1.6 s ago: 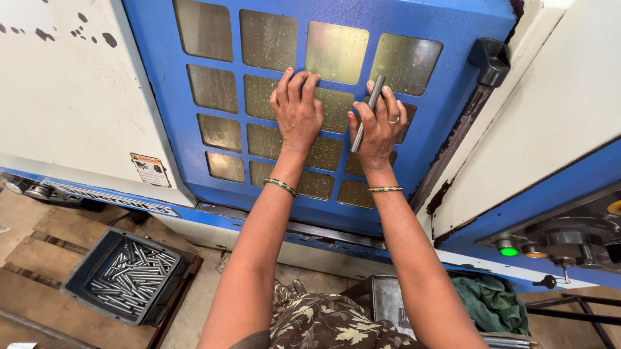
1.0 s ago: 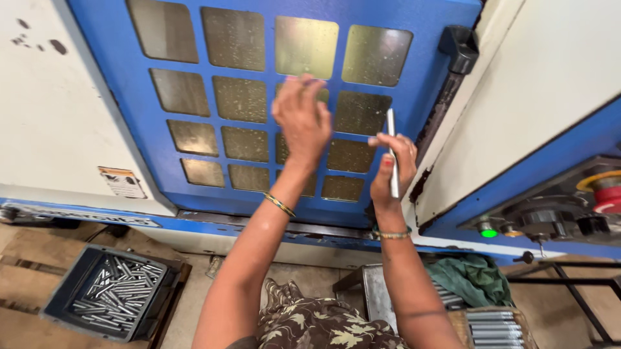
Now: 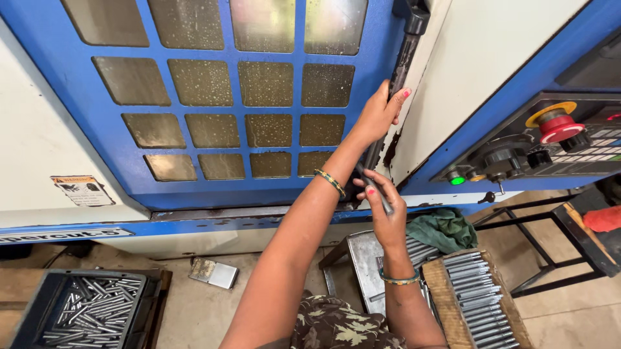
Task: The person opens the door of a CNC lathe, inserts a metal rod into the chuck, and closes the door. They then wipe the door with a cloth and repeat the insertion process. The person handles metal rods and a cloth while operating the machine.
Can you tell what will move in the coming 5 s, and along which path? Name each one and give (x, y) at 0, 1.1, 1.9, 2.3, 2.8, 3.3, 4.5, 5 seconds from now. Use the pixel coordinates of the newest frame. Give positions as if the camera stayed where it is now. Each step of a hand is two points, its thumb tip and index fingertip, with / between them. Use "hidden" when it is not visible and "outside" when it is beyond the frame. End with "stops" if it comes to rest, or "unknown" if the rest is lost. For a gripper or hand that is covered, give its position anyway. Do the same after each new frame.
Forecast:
blue sliding lathe door with dark windows: (238, 89) (138, 129) (143, 135) (145, 138) (112, 135) (104, 143) (104, 159) (98, 157)
dull grey metal rod: (375, 191) (306, 231) (270, 195) (230, 143) (228, 121) (220, 129) stops
shiny machined metal rod: hidden hidden (207, 122) (207, 122) (217, 124) (235, 135) (237, 153) (225, 150)
left hand: (410, 86)/(401, 95) (166, 71)/(172, 75) unknown
right hand: (370, 187)/(367, 172) (328, 228)/(323, 209) (267, 185)/(263, 178) (231, 138)/(234, 132) (238, 118)/(235, 119) (245, 124)/(231, 132) (231, 120)/(225, 126) (238, 126)/(221, 125)

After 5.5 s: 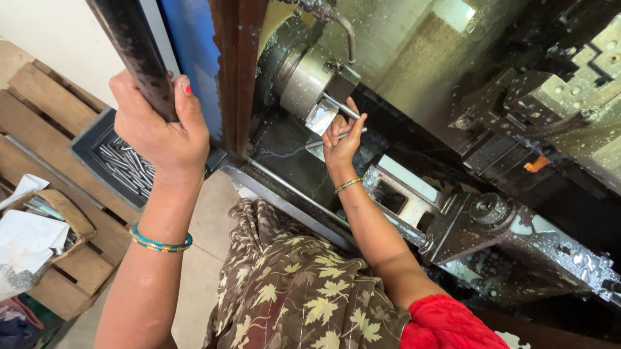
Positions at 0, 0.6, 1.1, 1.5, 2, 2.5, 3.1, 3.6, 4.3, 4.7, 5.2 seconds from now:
blue sliding lathe door with dark windows: (194, 68) (225, 18) outside (255, 37) (334, 124) (412, 180) (399, 212) stops
shiny machined metal rod: (334, 139) (359, 125) (375, 185) outside outside outside outside outside outside outside hidden
left hand: (182, 77)/(161, 75) (201, 70)/(172, 54) (196, 52)/(165, 25) (251, 89)/(223, 51) (445, 246)/(431, 208) (547, 331)/(552, 294) (550, 322)/(555, 282) (557, 333)/(560, 286) (558, 334)/(561, 287) (562, 348)/(567, 296) (483, 337)/(496, 310)
right hand: (367, 115)/(347, 97) (358, 106)/(357, 101) (370, 164)/(389, 151) (467, 345)/outside outside outside outside outside outside outside outside

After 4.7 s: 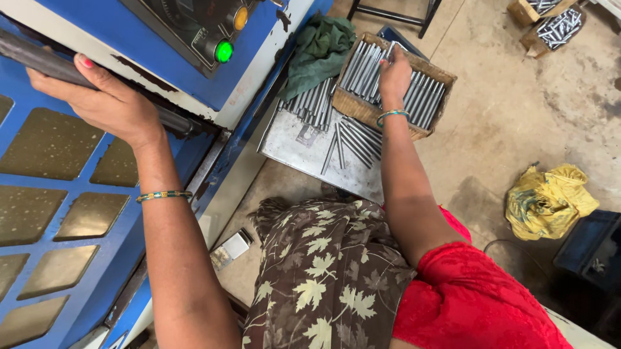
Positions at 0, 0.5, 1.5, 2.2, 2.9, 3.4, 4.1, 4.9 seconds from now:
green cloth: (317, 53) (316, 50) (308, 147) (189, 230) outside outside outside outside
left hand: (78, 57)/(19, 54) (156, 102)/(103, 100) (293, 115)/(296, 113) (189, 240)/(177, 234) outside outside outside outside
right hand: (381, 55)/(395, 37) (308, 67)/(312, 33) (295, 146)/(251, 120) (220, 262)/(181, 253) outside outside outside outside

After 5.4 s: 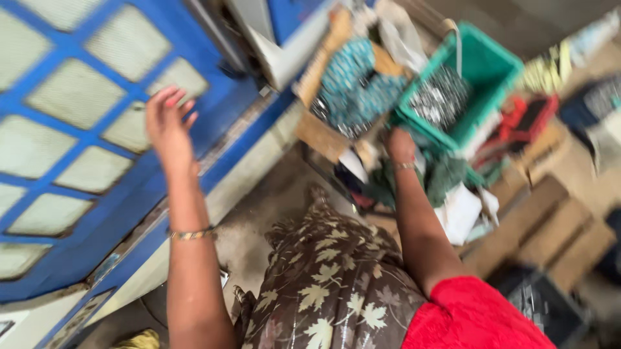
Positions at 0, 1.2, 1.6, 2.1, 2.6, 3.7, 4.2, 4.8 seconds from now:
blue sliding lathe door with pale mesh windows: (87, 131) outside outside outside outside outside outside outside
small metal ring: hidden hidden hidden (296, 168) (220, 185) (47, 144) (56, 148) (61, 149)
left hand: (169, 98)/(170, 92) (127, 59)/(132, 63) (14, 147)/(16, 148) outside outside outside outside outside
right hand: (381, 126)/(389, 130) (384, 121)/(388, 122) (347, 138)/(358, 133) (286, 160)/(287, 160) (216, 181)/(220, 180) (40, 146)/(41, 140) (50, 145)/(53, 146) (57, 150)/(59, 148)

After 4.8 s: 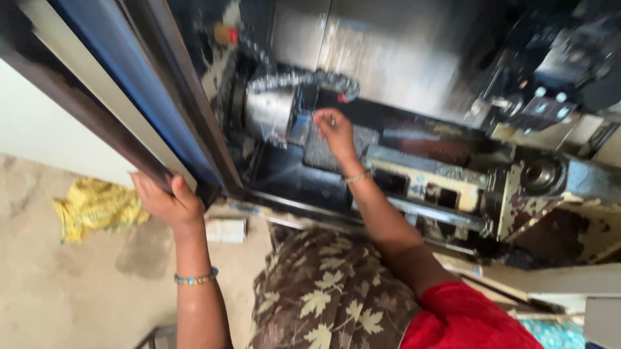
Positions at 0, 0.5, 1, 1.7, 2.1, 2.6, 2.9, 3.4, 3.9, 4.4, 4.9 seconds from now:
blue sliding lathe door with pale mesh windows: (136, 97) (147, 65) (169, 41) (155, 40) (153, 51) (152, 51) (149, 56) (142, 52) (135, 66) (151, 85) (178, 61)
small metal ring: (316, 116) (312, 108) (313, 104) (313, 105) (313, 104) (313, 107) (313, 107) (312, 108) (312, 110) (310, 106) hidden
small machined metal ring: (332, 122) hidden hidden hidden hidden hidden hidden hidden hidden (337, 131) (410, 223)
left hand: (178, 176)/(168, 174) (179, 160)/(172, 163) (188, 151)/(177, 154) (183, 154)/(175, 158) (182, 155)/(176, 160) (185, 159)/(178, 164) (182, 159)/(177, 165) (179, 161)/(176, 169) (174, 171)/(170, 175) (180, 164)/(171, 161) (213, 168)/(201, 157)
right hand: (315, 115)/(315, 113) (313, 107)/(313, 105) (315, 102)/(316, 99) (312, 120)/(315, 103) (313, 121)/(313, 102) (314, 125)/(314, 106) (313, 127)/(315, 108) (310, 129)/(313, 109) (309, 134)/(313, 113) (325, 126)/(325, 107) (405, 210)/(403, 206)

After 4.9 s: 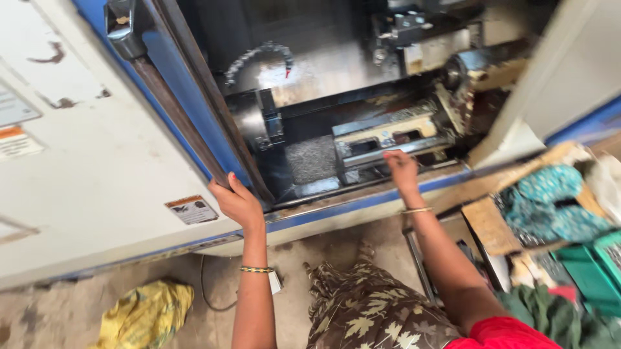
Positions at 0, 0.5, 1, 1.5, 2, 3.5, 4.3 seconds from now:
blue sliding lathe door with pale mesh windows: (180, 107) (201, 106) (274, 103) (293, 94) (334, 85) (355, 78) (338, 76)
left hand: (231, 174)/(219, 174) (303, 161)/(290, 158) (384, 146)/(370, 140) (438, 130)/(421, 123) (476, 121)/(461, 112) (493, 116)/(473, 108) (499, 114)/(484, 105)
right hand: (386, 153)/(383, 151) (545, 170)/(544, 163) outside outside outside (615, 159)/outside (594, 148)/(615, 117)

